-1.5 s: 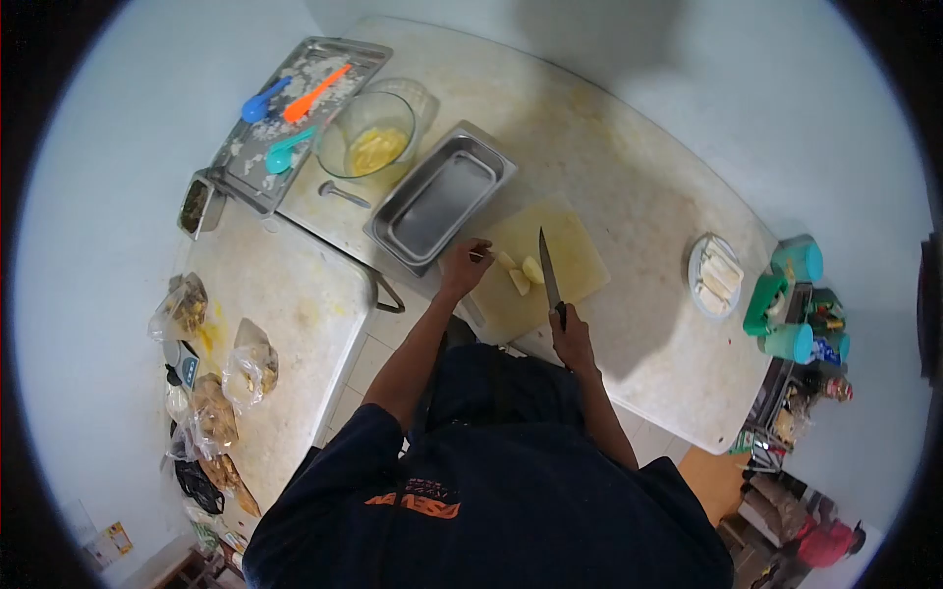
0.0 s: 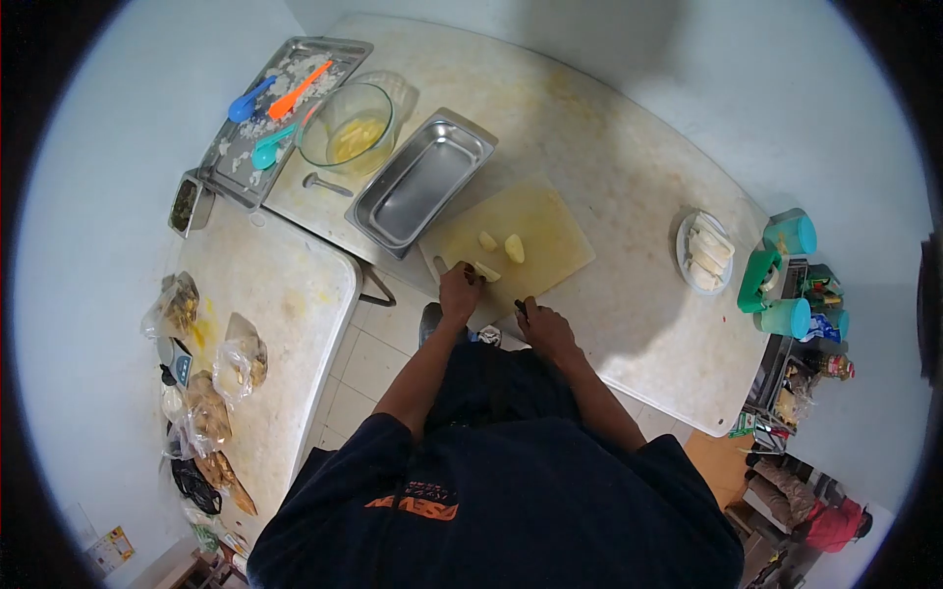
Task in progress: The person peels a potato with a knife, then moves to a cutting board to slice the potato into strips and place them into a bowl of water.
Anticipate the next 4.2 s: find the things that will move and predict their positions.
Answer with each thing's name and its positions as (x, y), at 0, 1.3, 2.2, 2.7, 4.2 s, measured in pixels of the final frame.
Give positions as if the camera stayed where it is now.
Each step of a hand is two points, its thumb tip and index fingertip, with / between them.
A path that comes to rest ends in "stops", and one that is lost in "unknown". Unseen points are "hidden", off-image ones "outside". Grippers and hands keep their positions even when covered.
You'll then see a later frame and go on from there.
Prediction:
kitchen knife with black handle: (502, 297) (503, 292) (503, 292) (498, 281) (492, 280)
peeled potato wedge: (485, 271) (487, 268) (487, 268) (480, 269) (451, 253)
left hand: (481, 278)/(471, 270) (480, 274)/(472, 264) (479, 274)/(471, 267) (480, 273)/(472, 263) (458, 252)/(457, 252)
right hand: (520, 315)/(532, 309) (519, 315)/(528, 302) (518, 315)/(528, 307) (511, 307)/(522, 300) (507, 308)/(512, 306)

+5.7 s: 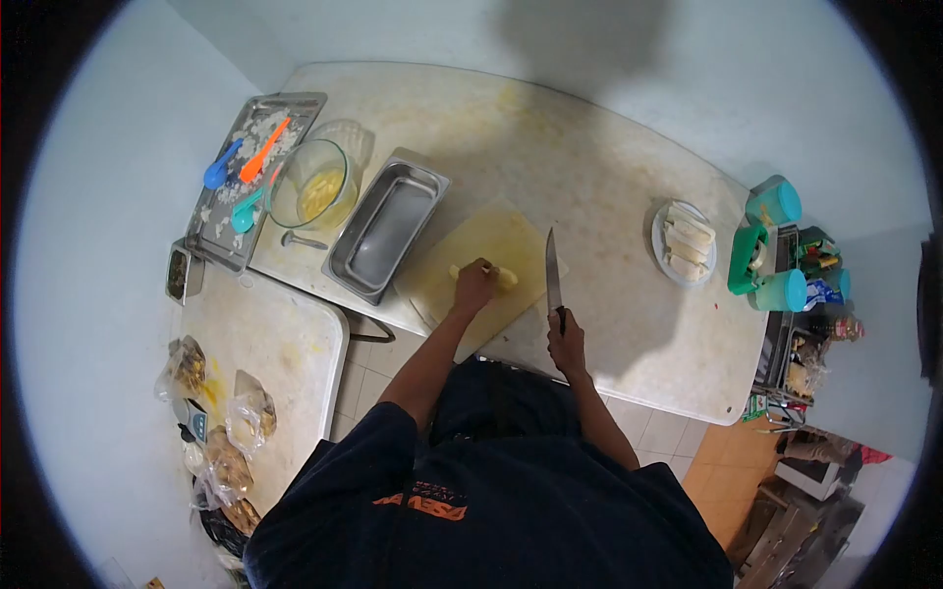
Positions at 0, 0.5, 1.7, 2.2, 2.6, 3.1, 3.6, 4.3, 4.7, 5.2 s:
kitchen knife with black handle: (554, 283) (503, 300) (475, 321) (474, 320) (480, 313) (485, 320) (475, 323) (480, 302) (541, 285) (542, 301)
small peeled potato wedge: (488, 271) (459, 281) (459, 301) (461, 300) (459, 302) (456, 300) (443, 296) hidden hidden hidden
left hand: (500, 274)/(493, 271) (464, 289)/(457, 272) (454, 309)/(450, 305) (454, 312)/(451, 305) (455, 308)/(450, 302) (452, 306)/(446, 298) (445, 297)/(443, 298) (314, 197)/(322, 200) (486, 278)/(476, 259) (496, 296)/(501, 277)
right hand: (552, 314)/(554, 320) (515, 328)/(526, 331) (493, 347)/(500, 337) (493, 348)/(498, 331) (495, 336)/(504, 331) (503, 334)/(509, 336) (491, 336)/(497, 339) (497, 326)/(507, 327) (541, 309)/(539, 319) (544, 329)/(542, 336)

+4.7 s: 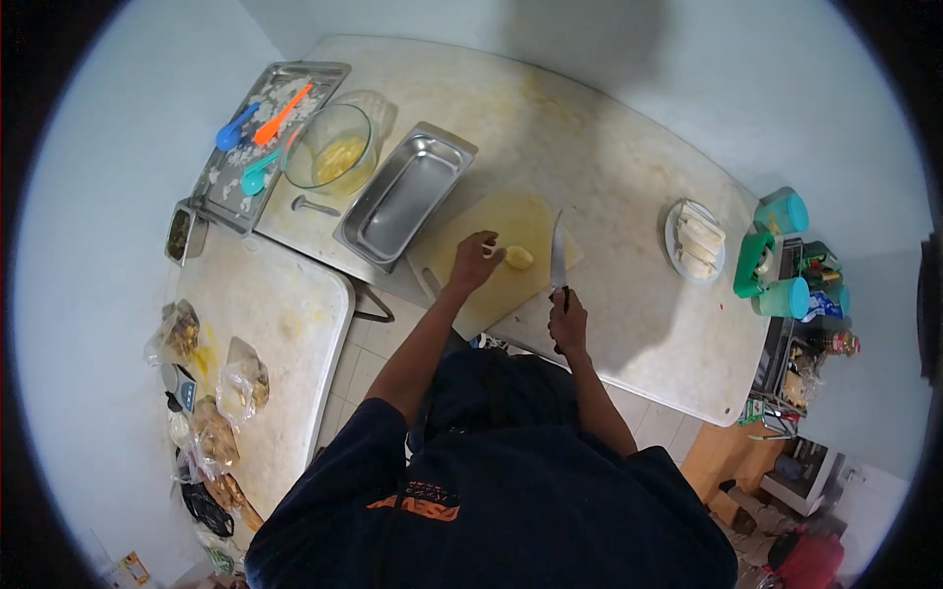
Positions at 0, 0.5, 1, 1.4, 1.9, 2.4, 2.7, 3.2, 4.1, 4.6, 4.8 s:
kitchen knife with black handle: (558, 267) (557, 283) (513, 273) (492, 277) (484, 269) (486, 266) (485, 276) (487, 280) (485, 282) (487, 277) (492, 274)
large peeled potato piece: (519, 258) (516, 267) (469, 272) (476, 271) stops
left hand: (504, 255)/(495, 235) (510, 275)/(517, 257) (467, 269)/(453, 267) (475, 275)/(464, 267) (478, 275)/(467, 270) (476, 273)/(466, 270) (474, 272)/(462, 268) (464, 235)/(453, 230) (494, 237)/(483, 208) (487, 226)/(476, 199) (466, 257)/(459, 236)
right hand: (558, 289)/(553, 301) (558, 311)/(555, 319) (523, 299)/(531, 305) (508, 307)/(516, 301) (502, 303)/(510, 296) (501, 300)/(510, 294) (499, 306)/(510, 301) (502, 310)/(511, 301) (502, 310)/(510, 302) (500, 300)/(510, 293) (505, 298)/(513, 297)

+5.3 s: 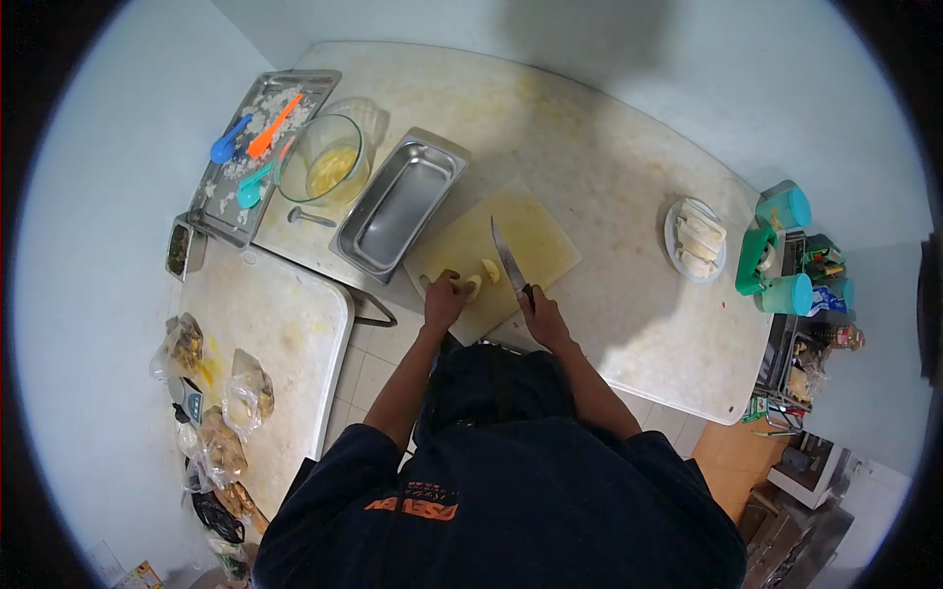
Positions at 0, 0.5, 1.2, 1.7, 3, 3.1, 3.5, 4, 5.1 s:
kitchen knife with black handle: (513, 268) (500, 284) (509, 285) (491, 295) (489, 298) (488, 298) (488, 298) (519, 279) (479, 306)
large peeled potato piece: (471, 286) (472, 286) (490, 298) (475, 292) (478, 288) (477, 288) (477, 288) (471, 283) (463, 290)
left hand: (473, 285)/(459, 280) (477, 297)/(473, 277) (506, 309)/(489, 285) (476, 295)/(460, 285) (474, 290)/(465, 283) (474, 290)/(465, 283) (473, 291)/(465, 281) (474, 291)/(466, 277) (457, 290)/(447, 286)
right hand: (521, 295)/(531, 298) (512, 312)/(524, 309) (519, 319)/(527, 309) (510, 323)/(518, 317) (512, 330)/(517, 320) (512, 328)/(516, 319) (508, 326)/(516, 320) (525, 311)/(535, 309) (494, 329)/(503, 322)

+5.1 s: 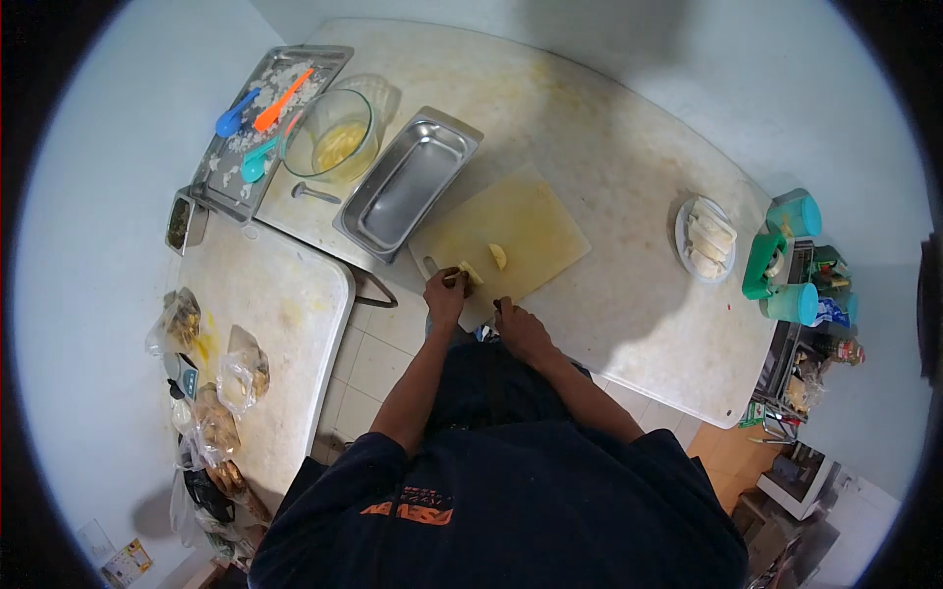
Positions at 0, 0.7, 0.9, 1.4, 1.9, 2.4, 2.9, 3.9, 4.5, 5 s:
kitchen knife with black handle: (483, 292) (481, 291) (483, 290) (483, 291) (482, 293) (488, 283) (500, 272) (506, 280) (491, 281) (490, 288)
left hand: (462, 273)/(452, 270) (462, 272)/(456, 269) (458, 268)/(455, 275) (463, 260)/(454, 277) (465, 263)/(449, 276) (462, 267)/(450, 268) (470, 279)/(468, 257) (467, 280)/(461, 272) stops
right hand: (498, 316)/(507, 309) (496, 319)/(503, 304) (495, 319)/(504, 304) (496, 318)/(505, 305) (496, 315)/(506, 306) (497, 308)/(508, 299) (509, 300)/(520, 296) (517, 309)/(528, 301) (508, 311)/(518, 302) (506, 315)/(514, 307)

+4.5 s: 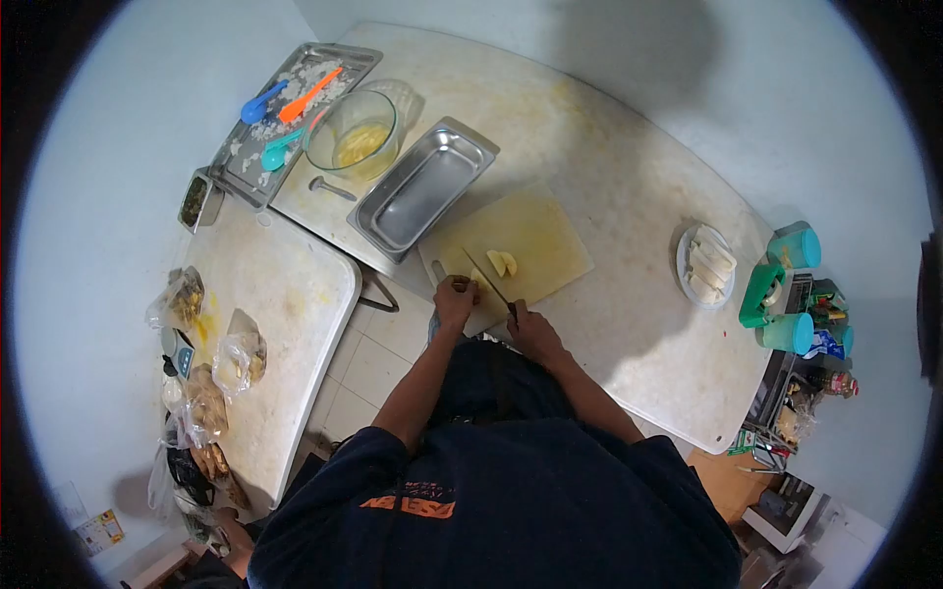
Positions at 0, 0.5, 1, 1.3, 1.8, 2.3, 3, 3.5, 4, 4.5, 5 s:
kitchen knife with black handle: (495, 289) (493, 295) (491, 296) (491, 297) (492, 289) (511, 277) (510, 279) (509, 279) (527, 272) (545, 269) (536, 283)
large peeled potato piece: (476, 281) (479, 284) (478, 283) (479, 282) (475, 283) (486, 266) (491, 271) (490, 271) (493, 271) (476, 278) (476, 278)
left hand: (474, 282)/(470, 282) (474, 281)/(467, 279) (475, 281)/(468, 279) (474, 282)/(467, 280) (475, 280)/(469, 278) (493, 266)/(483, 255) (488, 260)/(481, 255) (490, 259)/(480, 255) (492, 257)/(481, 249) (523, 271)/(517, 255) (522, 267)/(514, 256)
right hand: (509, 319)/(519, 312) (506, 323)/(515, 317) (505, 325)/(513, 312) (506, 326)/(514, 311) (502, 315)/(511, 311) (520, 309)/(530, 305) (516, 308)/(527, 299) (517, 306)/(527, 299) (532, 304)/(542, 302) (546, 303)/(556, 299) (543, 312)/(552, 308)

